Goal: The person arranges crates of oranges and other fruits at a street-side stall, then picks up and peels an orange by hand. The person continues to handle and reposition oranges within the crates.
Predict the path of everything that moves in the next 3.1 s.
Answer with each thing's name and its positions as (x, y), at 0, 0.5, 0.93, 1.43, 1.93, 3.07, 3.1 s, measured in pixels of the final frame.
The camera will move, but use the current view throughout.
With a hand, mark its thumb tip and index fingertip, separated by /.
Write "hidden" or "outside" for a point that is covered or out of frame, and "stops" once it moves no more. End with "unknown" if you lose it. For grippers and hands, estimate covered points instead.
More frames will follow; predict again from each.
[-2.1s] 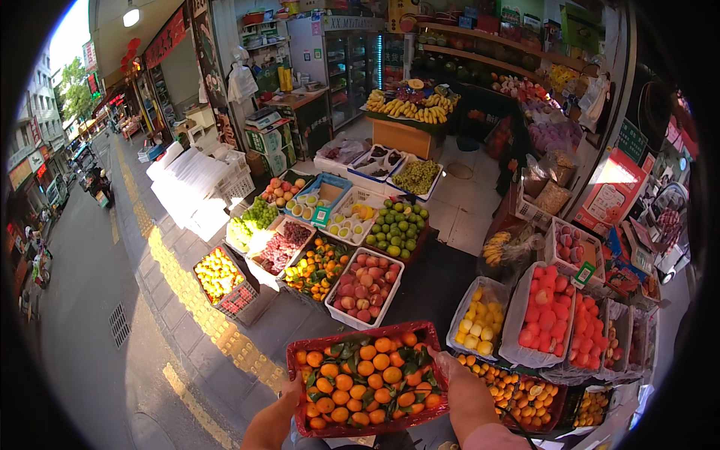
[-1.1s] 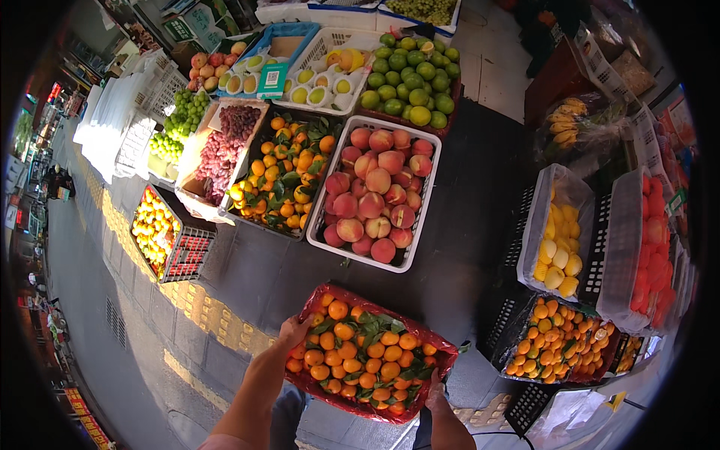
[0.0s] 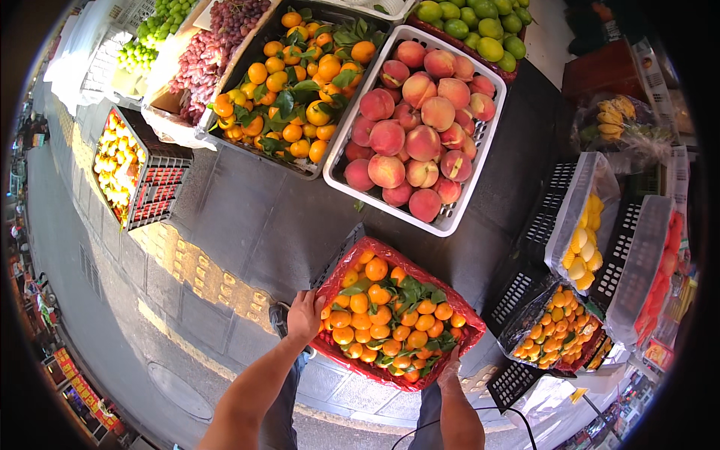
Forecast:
red-lined crate of oranges: (393, 315) (391, 315) (396, 314) (407, 311) (416, 309) (376, 305) (372, 303)
black crate of leafy oranges: (295, 85) (295, 85) (282, 112) (240, 224) (213, 316) (194, 323) (194, 323)
left hand: (325, 298)/(318, 292) (282, 183)/(280, 162) (277, 205)/(278, 197) (223, 311)/(223, 307) (212, 384)/(210, 376) (313, 332)/(307, 333) (307, 327)/(301, 329)
right hand: (458, 345)/(444, 338) (463, 341)/(452, 336) (456, 350)/(452, 350) (462, 347)/(459, 345) (451, 348)/(450, 345) (467, 337)/(448, 325) (462, 336)/(443, 324)

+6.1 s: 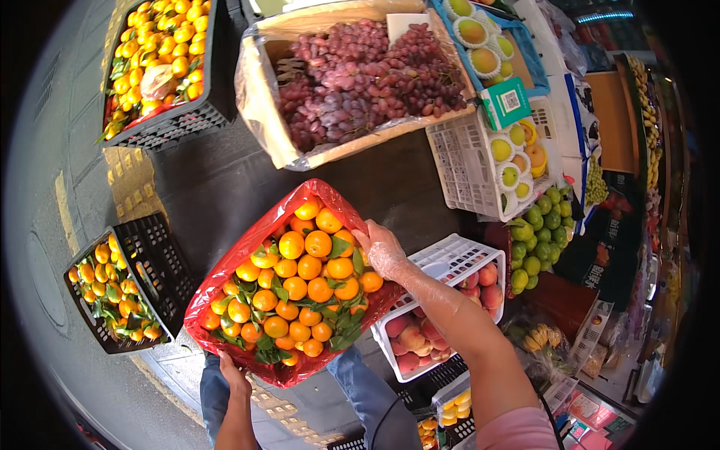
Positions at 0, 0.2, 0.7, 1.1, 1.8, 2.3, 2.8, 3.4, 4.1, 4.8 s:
red-lined crate of oranges: (292, 286) (336, 254) (404, 208) (406, 217) stops
black crate of leafy oranges: (118, 290) (118, 290) (118, 290) (118, 290) (125, 293) (172, 288) (208, 295) (204, 297) stops
small orange: hidden hidden hidden hidden hidden hidden hidden (255, 325) (411, 333) (395, 323)
left hand: (218, 350)/(228, 345) (237, 311)/(249, 308) (316, 244)/(316, 242) (287, 288)/(286, 286) (156, 359)/(162, 358) (157, 342)/(163, 339) (252, 315)/(252, 300) (262, 336)/(256, 317) (217, 361)/(214, 351) (140, 313)/(136, 305)
right hand: (355, 230)/(364, 232) (414, 209)/(420, 209) (465, 237)/(478, 223) (307, 298)/(311, 277) (175, 282)/(178, 280) (247, 284)/(251, 282) (288, 305)/(294, 311) (276, 328)/(287, 310) (400, 335)/(416, 323) (293, 292)/(293, 299)

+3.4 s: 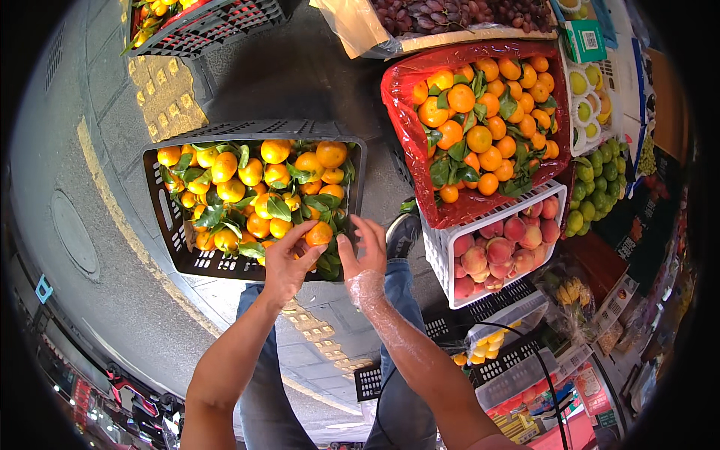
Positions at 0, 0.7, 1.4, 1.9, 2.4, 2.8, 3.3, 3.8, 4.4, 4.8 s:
black crate of leafy oranges: (255, 206) (255, 206) (253, 207) (259, 205) (266, 200) (271, 187) (259, 178) (256, 202) stops
small orange: (319, 234) (474, 256) (463, 243) stops
yellowish orange: hidden hidden hidden hidden hidden hidden (175, 287) (266, 318) (562, 170) (470, 233)
left hand: (324, 248)/(317, 225) (263, 281)/(261, 270) (175, 235)/(172, 226) (212, 223)/(198, 205) (215, 224)/(202, 209) (215, 220)/(201, 210) (195, 278)/(161, 262) (270, 283)/(244, 306) (273, 256)/(262, 245) (295, 240)/(288, 225)
right hand: (341, 238)/(355, 217) (461, 257)/(477, 247) (358, 199)/(355, 208) (357, 197)/(355, 206) (360, 194)/(361, 204) (358, 185)/(358, 192) (346, 171)/(354, 179) (304, 197)/(285, 185) (547, 178)/(547, 153) (461, 237)/(469, 220)

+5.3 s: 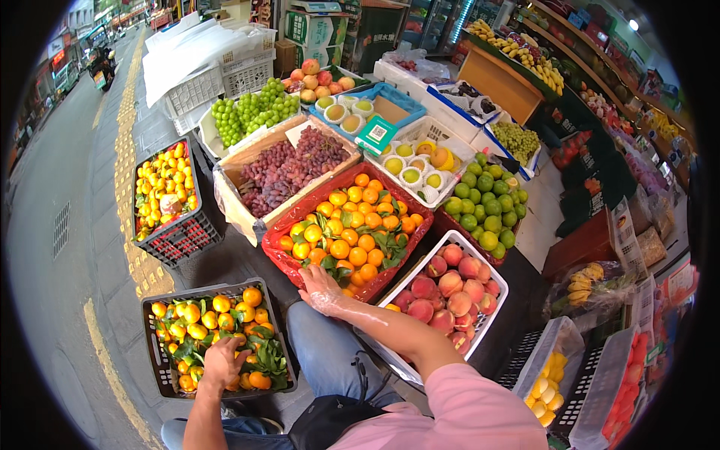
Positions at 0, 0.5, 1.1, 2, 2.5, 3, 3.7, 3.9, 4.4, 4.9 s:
black crate of leafy oranges: (217, 340) (217, 340) (217, 340) (217, 340) (217, 340) (221, 343) (220, 355) stops
left hand: (248, 354)/(241, 342) (230, 350)/(222, 342) (314, 294)/(303, 288) (299, 280)/(288, 278) (299, 278)/(287, 279) (210, 389)/(204, 403) (193, 387)/(188, 390) (191, 368)/(175, 361) (219, 392)/(212, 383) (222, 396)/(217, 393)
right hand: (302, 291)/(303, 269) (296, 276)/(298, 267) (397, 239)/(420, 236) (399, 243)/(411, 242) (398, 241)/(410, 241) (248, 279)/(248, 259) (284, 351)/(278, 321) (245, 358)/(229, 339) (244, 378)/(220, 364) (319, 429)/(315, 424)

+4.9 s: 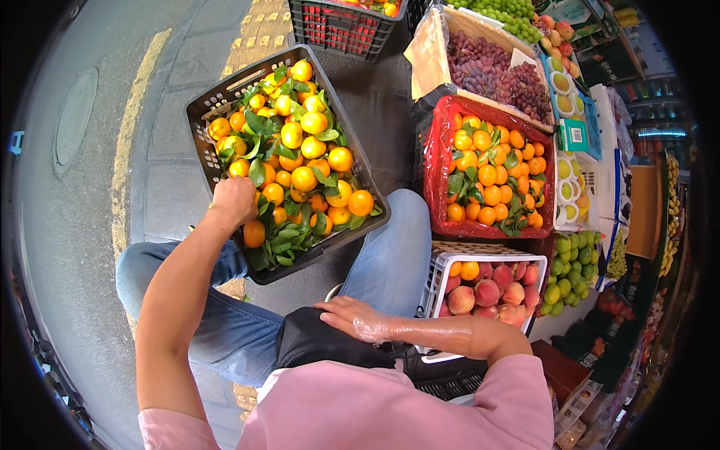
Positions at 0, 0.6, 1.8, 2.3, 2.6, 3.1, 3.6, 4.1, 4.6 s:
large orange with leaves: hidden (265, 173) (309, 161) (264, 131) (236, 114) (213, 116) (209, 117) (201, 112) (185, 113)
round orange: hidden (302, 179) (483, 158) (465, 148) hidden hidden hidden hidden hidden
round orange: hidden hidden hidden hidden hidden hidden (347, 174) (475, 176) hidden
left hand: (246, 204)/(243, 197) (269, 158)/(267, 168) (281, 129)/(324, 158) (235, 110)/(276, 123) (203, 99)/(253, 106) (179, 105)/(227, 107) (175, 103)/(223, 106) (169, 99)/(216, 101) (152, 106)/(200, 101)
right hand: (325, 319)/(318, 306) (303, 195)/(302, 171) (486, 152)/(492, 148) (459, 151)/(467, 142) (460, 135)/(472, 117) (315, 180)/(310, 171) (340, 187)/(346, 154) (474, 167)/(485, 149) (306, 202)/(298, 187)

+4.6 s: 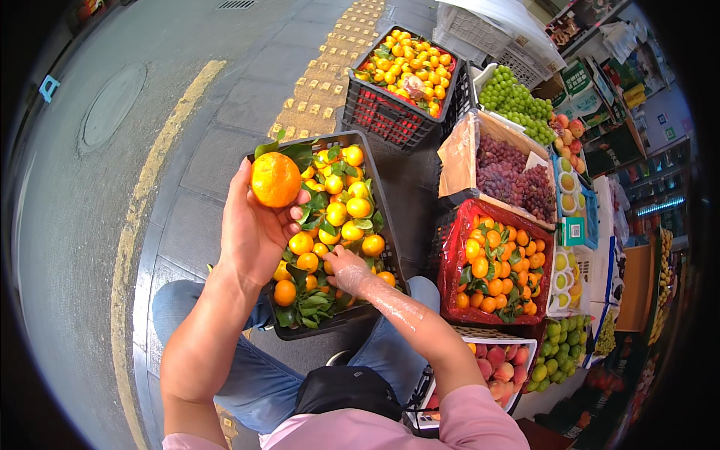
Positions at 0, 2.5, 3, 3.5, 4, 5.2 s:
large orange with leaves: (276, 179) (272, 162) (313, 203) (290, 206) (268, 196) (261, 187)
orange with leaves: hidden (385, 263) (463, 263) (476, 239) (487, 217) (487, 217)
left hand: (245, 160)/(292, 172) (241, 143)/(285, 156) (289, 156)/(327, 181) (271, 157)/(301, 176) (240, 153)/(273, 166) (237, 146)/(267, 155)
right hand: (334, 273)/(329, 259) (375, 273)/(377, 253) (470, 256)/(451, 252) (485, 231)/(493, 216) (294, 254)/(297, 230) (500, 224)/(500, 226)

